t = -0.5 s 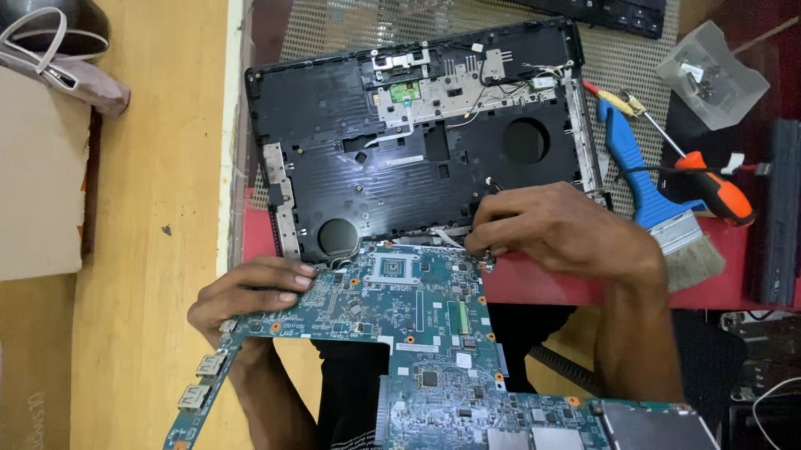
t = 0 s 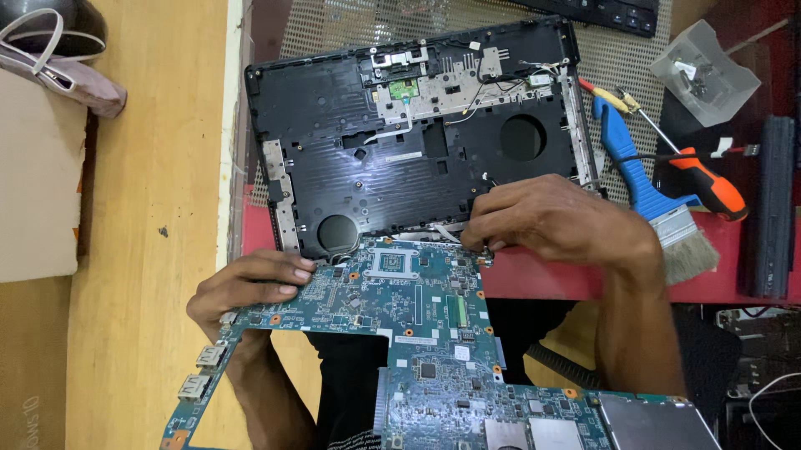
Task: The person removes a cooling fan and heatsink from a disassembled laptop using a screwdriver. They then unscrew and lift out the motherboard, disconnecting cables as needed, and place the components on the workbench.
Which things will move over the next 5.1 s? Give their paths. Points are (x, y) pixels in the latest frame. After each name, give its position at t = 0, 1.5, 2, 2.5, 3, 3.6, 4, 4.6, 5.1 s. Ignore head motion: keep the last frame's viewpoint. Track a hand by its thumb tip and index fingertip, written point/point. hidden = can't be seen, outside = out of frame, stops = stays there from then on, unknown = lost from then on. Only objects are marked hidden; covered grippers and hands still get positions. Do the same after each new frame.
green laptop motherboard: (428, 334) (427, 335) (429, 334) (429, 333) (428, 331) (428, 330) (428, 315) (344, 125) (347, 134)
white ribbon cable: (446, 233) (440, 229) (439, 223) (449, 210) stops
left hand: (260, 314)/(293, 292) (252, 337)/(294, 300) (251, 341)/(297, 300) (259, 327)/(294, 293) (256, 322)/(293, 292) (264, 309)/(293, 291) (249, 301)/(280, 288) (107, 261)/(117, 257) (113, 254)/(122, 260)
right hand: (492, 237)/(474, 252) (461, 246)/(456, 235) (447, 222)/(445, 223) (535, 185)/(517, 191) (506, 255)/(490, 246) (497, 247)/(485, 245) (491, 244)/(494, 240) (468, 202)/(459, 200) (471, 209)/(467, 208)

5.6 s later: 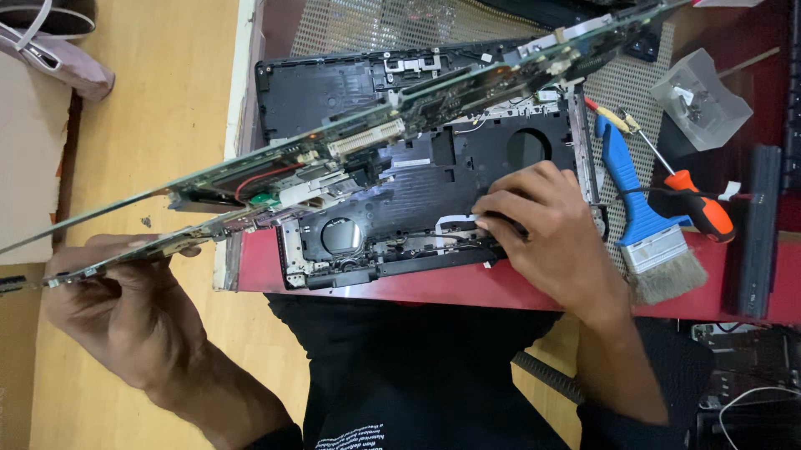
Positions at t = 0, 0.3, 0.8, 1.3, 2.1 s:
green laptop motherboard: (382, 144) (388, 149) (376, 135) (339, 121) (528, 40)
left hand: (123, 251)/(130, 253) (126, 258)/(136, 257) (124, 254)/(126, 252) (114, 247)/(125, 254) (237, 166)/(161, 102)
right hand: (478, 219)/(478, 212) (481, 219)/(477, 214) (480, 208)/(479, 206) (504, 207)/(494, 175) (549, 183)/(546, 172)

